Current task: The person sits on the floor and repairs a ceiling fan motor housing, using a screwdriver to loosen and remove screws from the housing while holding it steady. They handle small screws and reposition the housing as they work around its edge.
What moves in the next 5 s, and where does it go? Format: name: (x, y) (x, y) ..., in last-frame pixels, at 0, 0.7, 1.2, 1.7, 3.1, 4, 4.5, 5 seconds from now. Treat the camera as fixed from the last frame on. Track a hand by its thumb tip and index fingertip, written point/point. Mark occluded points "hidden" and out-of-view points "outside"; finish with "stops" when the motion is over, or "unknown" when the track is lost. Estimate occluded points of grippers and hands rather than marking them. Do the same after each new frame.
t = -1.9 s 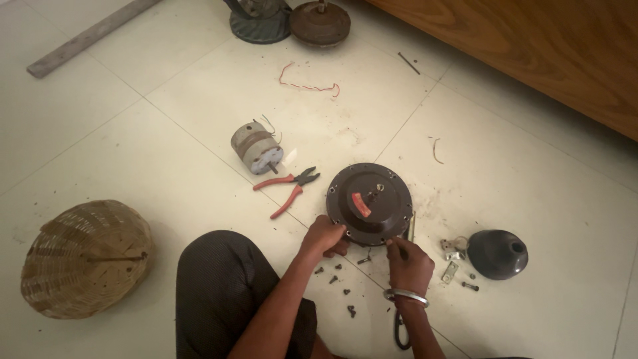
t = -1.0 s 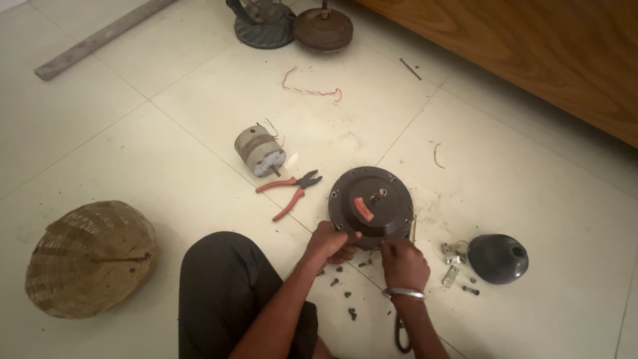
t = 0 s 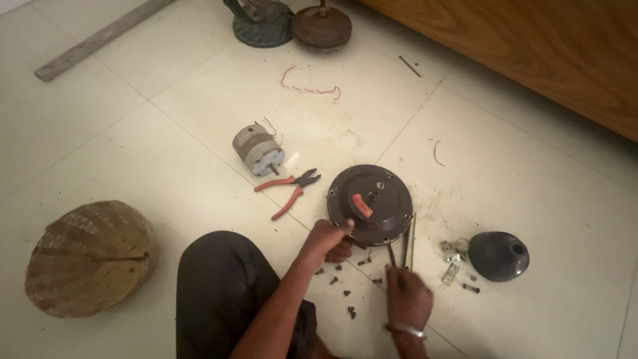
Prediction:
round dark brown fan motor housing: (369, 204) (371, 208) (374, 209) (381, 212) (375, 213) (376, 211) (371, 211) (368, 211)
long black screwdriver: (399, 289) (405, 301) (405, 301) (405, 301) (405, 301) (399, 303) (389, 305) (387, 306)
left hand: (351, 221)/(347, 239) (334, 214)/(340, 221) (337, 219)/(342, 219) (348, 239)/(352, 237) (333, 223)/(338, 225) (371, 219)/(334, 186) (391, 220)/(368, 169) (388, 211)/(365, 172)
right hand: (388, 269)/(391, 270) (355, 231)/(395, 178) (350, 219)/(404, 193) (354, 209)/(418, 207) (363, 231)/(406, 202) (393, 312)/(407, 308) (388, 320)/(389, 323) (383, 318)/(384, 321)

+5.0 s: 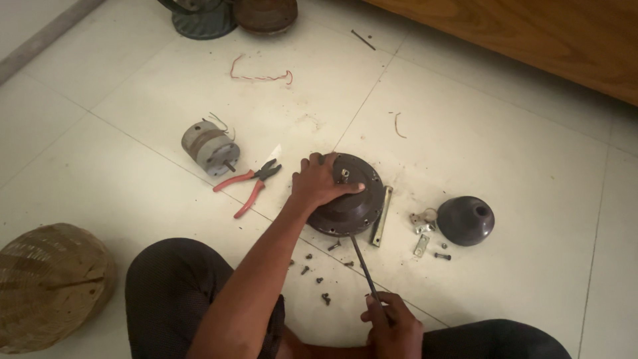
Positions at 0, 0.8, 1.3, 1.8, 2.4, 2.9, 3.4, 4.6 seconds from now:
long black screwdriver: (371, 285) (370, 282) (366, 281) (370, 282) (366, 281) (368, 280) (378, 256) (380, 275)
left hand: (362, 191)/(336, 155) (363, 194)/(334, 156) (361, 191)/(333, 155) (360, 190)/(327, 156) (355, 190)/(326, 156) (357, 187)/(334, 162) (352, 203)/(326, 155) (346, 200)/(328, 160)
right hand: (370, 297)/(372, 300) (366, 298)/(373, 282) (366, 304)/(370, 282) (363, 288)/(368, 273) (359, 290)/(362, 277) (369, 301)/(372, 269) (376, 267)/(377, 261) (381, 290)/(380, 284)

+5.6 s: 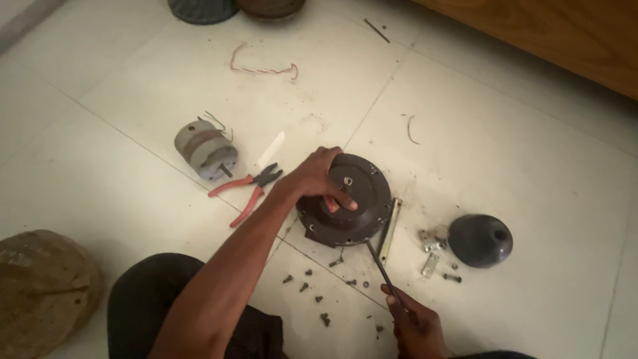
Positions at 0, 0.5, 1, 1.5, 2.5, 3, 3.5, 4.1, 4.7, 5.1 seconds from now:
round dark brown fan motor housing: (346, 198) (351, 196) (357, 190) (354, 186) stops
long black screwdriver: (390, 285) (394, 276) (405, 246) (384, 272) (366, 278) (363, 276) (364, 276) (369, 275) (370, 273) (361, 271)
left hand: (349, 208)/(339, 157) (355, 209)/(348, 148) (361, 203)/(351, 143) (330, 204)/(308, 199) (328, 214)/(322, 214) (329, 215)/(332, 214) (330, 218)/(329, 213) (334, 220)/(333, 217) (341, 220)/(331, 215) (344, 221)/(335, 214)
right hand: (390, 297)/(382, 291) (394, 283)/(385, 295) (399, 249)/(395, 256) (385, 272)/(369, 274) (375, 272)/(353, 270) (372, 274)/(362, 281) (374, 278)/(367, 281) (374, 277)/(364, 286) (361, 283)/(374, 263) (362, 276)/(351, 265)

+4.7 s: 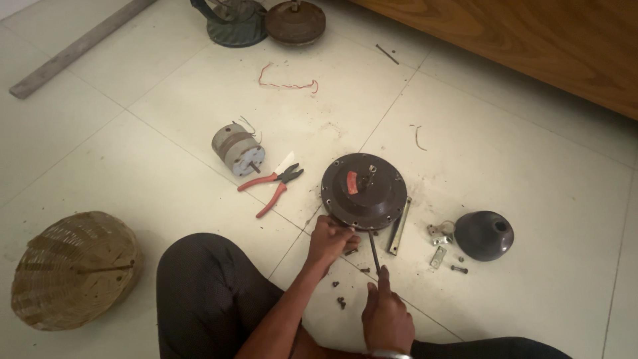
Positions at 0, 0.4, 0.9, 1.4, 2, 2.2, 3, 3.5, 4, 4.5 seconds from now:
long black screwdriver: (380, 277) (371, 274) (382, 278) (408, 273) (401, 275) (405, 276) (395, 279) (387, 282) (393, 281) (393, 281)
left hand: (352, 226)/(342, 221) (355, 226)/(346, 221) (330, 209)/(334, 206) (328, 212)/(331, 207) (336, 217)/(336, 215) (336, 219)/(336, 216) (341, 225)/(341, 219) stops
right hand: (371, 286)/(383, 268) (372, 279)/(362, 269) (378, 283)/(381, 268) (410, 283)/(412, 278) (409, 272)/(391, 274) (410, 270)/(392, 275) (395, 304)/(403, 271) (381, 298)/(395, 278) (388, 283)/(379, 281) (394, 287)/(379, 286)

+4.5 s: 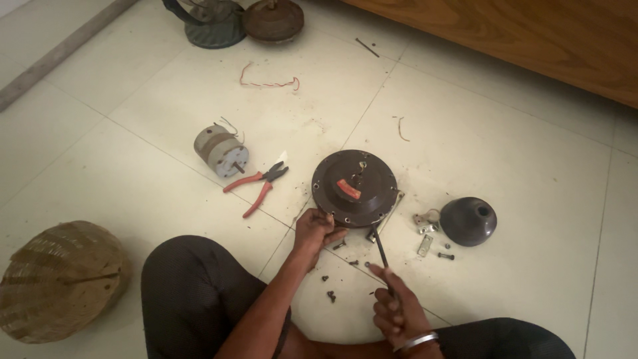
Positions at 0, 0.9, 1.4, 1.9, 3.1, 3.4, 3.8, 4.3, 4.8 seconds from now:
round dark brown fan motor housing: (355, 188) (357, 185) (360, 188) (360, 187) (364, 188) (366, 185) (367, 184) (369, 188) (372, 188)
long black screwdriver: (387, 272) (387, 272) (394, 268) (393, 269) (375, 273) (380, 268) (379, 260) (390, 272) (399, 268)
left hand: (333, 221)/(330, 216) (331, 206)/(331, 209) (344, 218)/(342, 216) (341, 222)/(339, 217) (353, 224)/(348, 216) (360, 220)/(359, 217) (361, 213)/(369, 212) (368, 227)/(373, 225) (342, 214)/(345, 211)
right hand: (388, 278)/(373, 279) (392, 298)/(397, 270) (393, 285)/(400, 273) (384, 287)/(378, 273) (362, 276)/(362, 285) (369, 267)/(359, 279) (367, 256)/(356, 268) (381, 271)/(371, 288) (404, 267)/(393, 278)

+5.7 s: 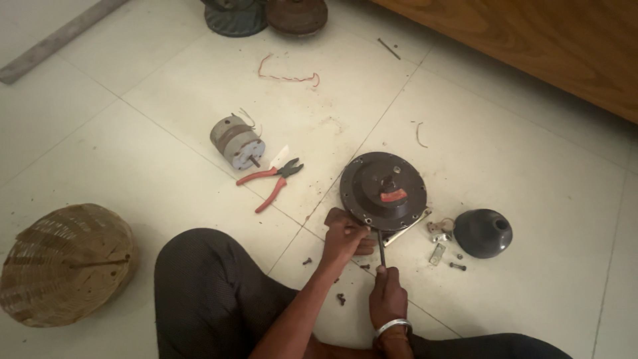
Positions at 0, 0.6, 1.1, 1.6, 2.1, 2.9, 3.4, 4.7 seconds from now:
long black screwdriver: (384, 269) (391, 258) (396, 263) (385, 271) (379, 259) (418, 291) (406, 284) (399, 286)
left hand: (367, 228)/(365, 230) (373, 215)/(377, 223) (356, 212)/(359, 212) (360, 217)/(357, 219) (359, 210)/(360, 216) (332, 206)/(331, 201) (339, 206)/(340, 211) (351, 211)/(345, 220)
right hand: (381, 270)/(381, 277) (390, 254)/(385, 275) (394, 259)/(389, 279) (389, 265)/(382, 282) (383, 256)/(384, 265) (409, 300)/(400, 308) (396, 291)/(387, 301) (383, 291)/(385, 294)

